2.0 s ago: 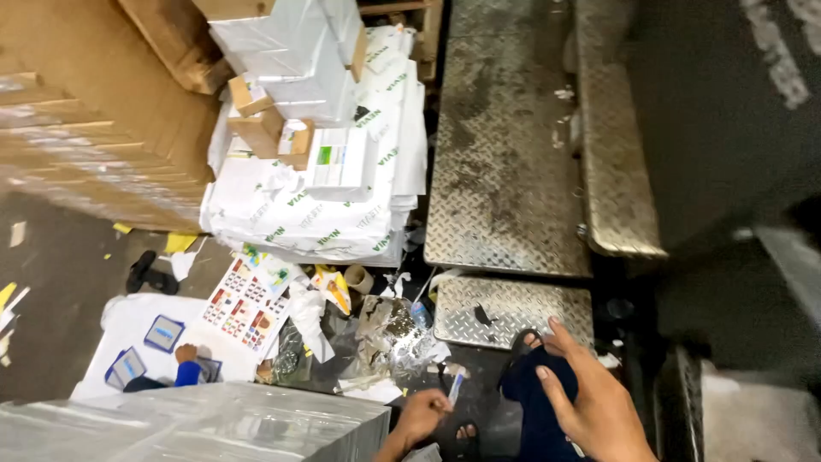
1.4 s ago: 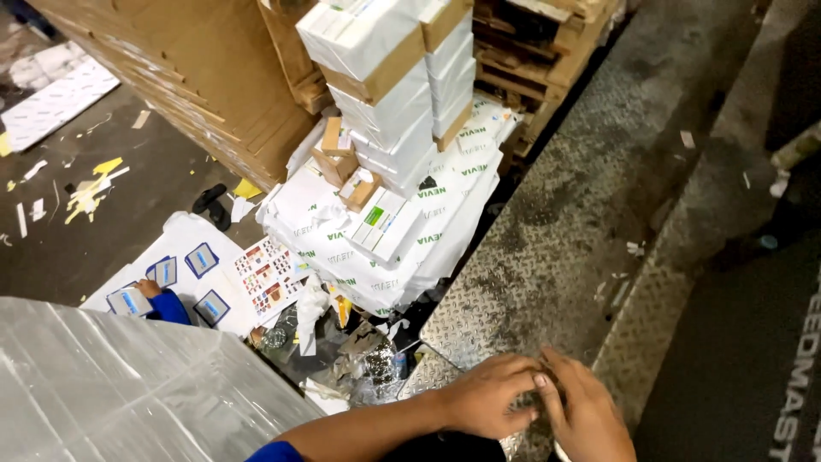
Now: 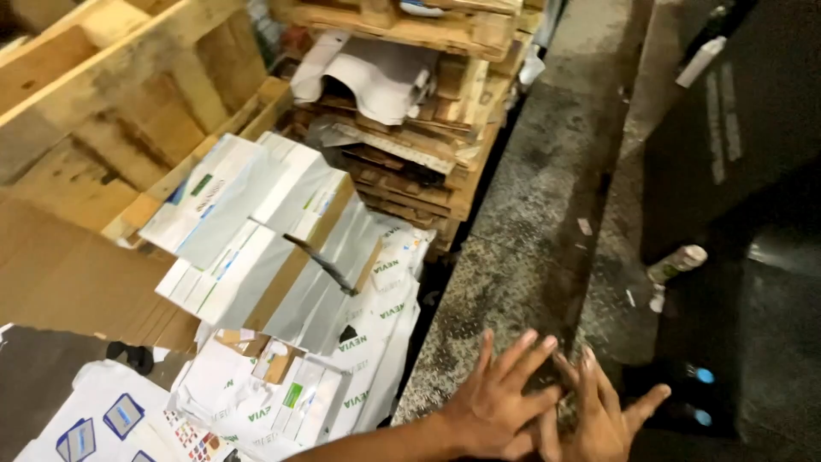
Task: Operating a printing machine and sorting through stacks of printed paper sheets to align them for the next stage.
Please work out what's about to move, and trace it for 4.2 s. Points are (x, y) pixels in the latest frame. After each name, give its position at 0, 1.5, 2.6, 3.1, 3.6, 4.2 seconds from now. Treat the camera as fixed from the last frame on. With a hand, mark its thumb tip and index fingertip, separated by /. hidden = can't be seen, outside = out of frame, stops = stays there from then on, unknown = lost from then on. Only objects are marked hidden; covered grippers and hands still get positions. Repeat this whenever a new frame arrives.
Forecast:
left hand: (542, 435)/(552, 395) outside outside outside outside outside
right hand: (550, 398)/(585, 360) outside outside outside outside outside

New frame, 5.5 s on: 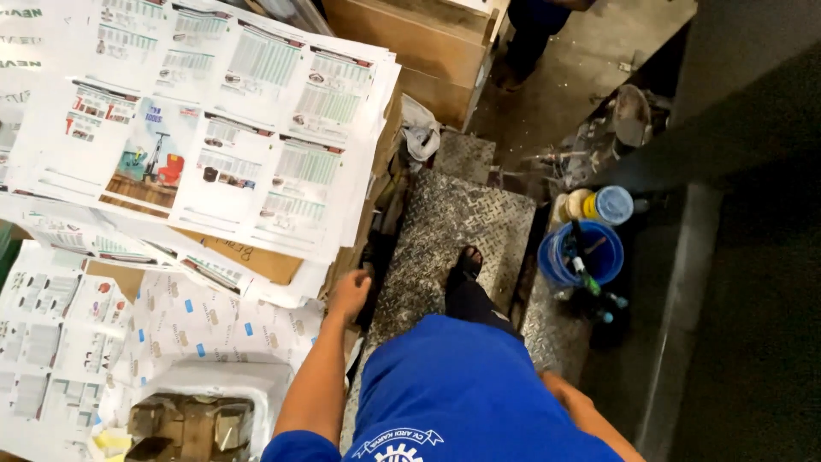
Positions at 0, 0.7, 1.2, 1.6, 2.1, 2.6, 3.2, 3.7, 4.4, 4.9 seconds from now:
left hand: (368, 278)/(364, 271) (409, 197)/(403, 200) (394, 121)/(398, 143) (406, 127)/(407, 148) (412, 89)/(421, 114) (419, 110)/(419, 127) (418, 120)/(417, 123) (415, 107)/(419, 132) (418, 123)/(415, 134) (418, 129)/(416, 139)
right hand: (528, 385)/(530, 382) (564, 149)/(567, 144) (556, 122)/(557, 121) (560, 92)/(559, 91) (572, 92)/(569, 93) (567, 101)/(569, 106) (562, 78)/(562, 82) (564, 84)/(564, 88) (564, 84)/(562, 86) (558, 83)/(559, 82)

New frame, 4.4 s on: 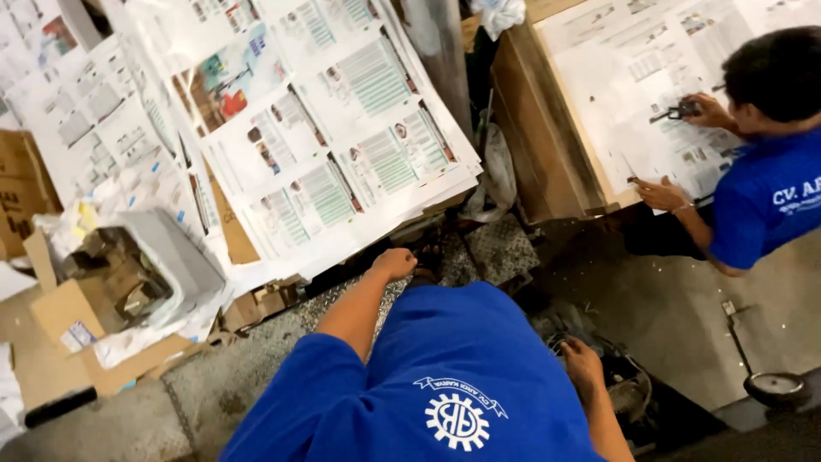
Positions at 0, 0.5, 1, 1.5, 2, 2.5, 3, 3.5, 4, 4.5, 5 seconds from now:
large printed catalogue sheets: (289, 80) (289, 80) (289, 80) (289, 80) (289, 80) (300, 93) (295, 85) (290, 96) (295, 99) (297, 111) (303, 106)
left hand: (416, 261)/(411, 261) (412, 266)/(408, 265) (407, 271)/(404, 271) (405, 275)/(401, 274) (383, 268)/(381, 272) (295, 266)/(280, 271) (278, 263)/(279, 265) (287, 222)/(286, 216) (300, 233)/(299, 228) (264, 241)/(291, 238) (292, 249)/(299, 246)
right hand: (563, 341)/(566, 335) (562, 334)/(570, 328) (560, 330)/(569, 323) (562, 324)/(565, 317) (558, 331)/(560, 322) (564, 298)/(571, 292) (471, 295)/(476, 284) (300, 228)/(306, 208) (285, 225)/(298, 211) (277, 222)/(293, 220) (296, 215)/(306, 211)

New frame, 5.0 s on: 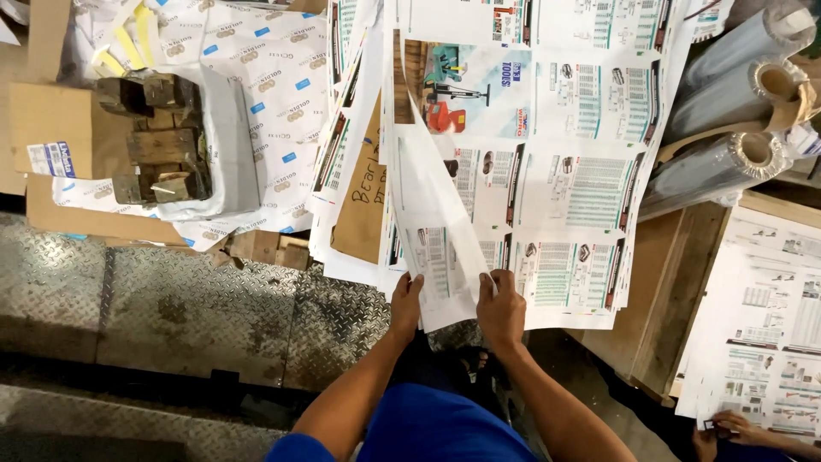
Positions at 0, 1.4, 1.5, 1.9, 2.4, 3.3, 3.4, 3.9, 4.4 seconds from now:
large printed catalogue sheets: (529, 141) (546, 131) (541, 131) (538, 138) (536, 138) (537, 136) (547, 139) (579, 165) (595, 188)
left hand: (420, 278)/(421, 272) (436, 279)/(435, 276) (433, 275)/(438, 274) (437, 273)/(446, 274) (429, 277)/(436, 277) (389, 275)/(378, 262) (388, 283)/(378, 273) (393, 297)/(391, 294) (389, 308)/(387, 299)
right hand: (483, 279)/(490, 278) (487, 283)/(488, 261) (484, 284)/(486, 257) (441, 291)/(456, 259) (454, 286)/(457, 252) (485, 327)/(497, 288) (494, 335)/(505, 297) (538, 375)/(539, 363) (575, 400)/(583, 382)

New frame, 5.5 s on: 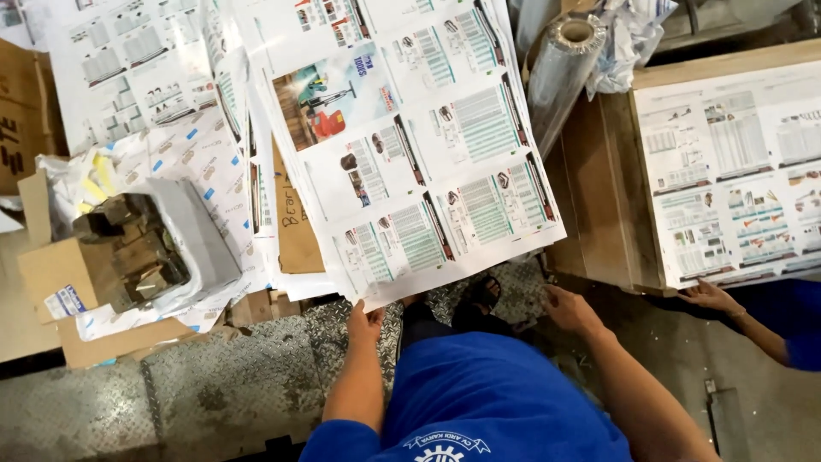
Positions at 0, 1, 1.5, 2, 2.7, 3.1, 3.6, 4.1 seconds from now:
large printed catalogue sheets: (399, 113) (396, 96) (383, 94) (379, 92) (356, 124) (345, 123) (354, 116) (361, 113)
left hand: (359, 297)/(369, 296) (367, 284)/(368, 278) (346, 280)/(344, 282) (331, 290)/(326, 287) (376, 242)/(366, 240) (380, 236)/(375, 239) (348, 267)/(339, 266) (337, 273)/(335, 272)
right hand: (543, 301)/(548, 285) (540, 299)/(542, 280) (536, 302)/(537, 283) (528, 303)/(529, 284) (415, 236)/(415, 226) (352, 226)/(361, 223) (378, 205)/(383, 202) (379, 204)/(386, 201)

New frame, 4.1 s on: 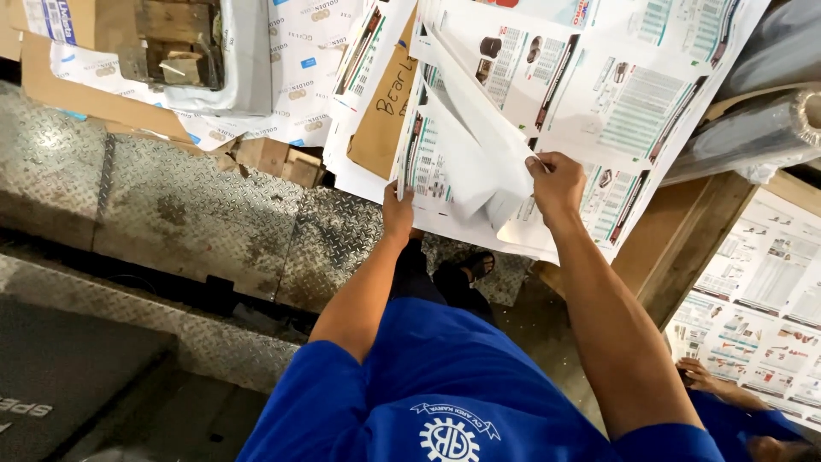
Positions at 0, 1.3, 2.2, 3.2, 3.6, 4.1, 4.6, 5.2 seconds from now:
large printed catalogue sheets: (577, 41) (579, 47) (594, 28) (613, 24) (618, 20) (612, 22) (601, 26) (612, 61)
left hand: (409, 188)/(403, 183) (423, 182)/(421, 172) (442, 156)/(460, 160) (424, 161)/(439, 163) (422, 168)/(428, 165) (434, 184)/(423, 188) (456, 167)/(456, 179) (418, 181)/(418, 179)
right hand: (529, 161)/(534, 160) (558, 161)/(556, 162) (482, 164)/(488, 147) (532, 197)/(539, 181) (541, 190)/(551, 171) (529, 181)/(539, 152) (463, 205)/(482, 160) (677, 105)/(680, 102)

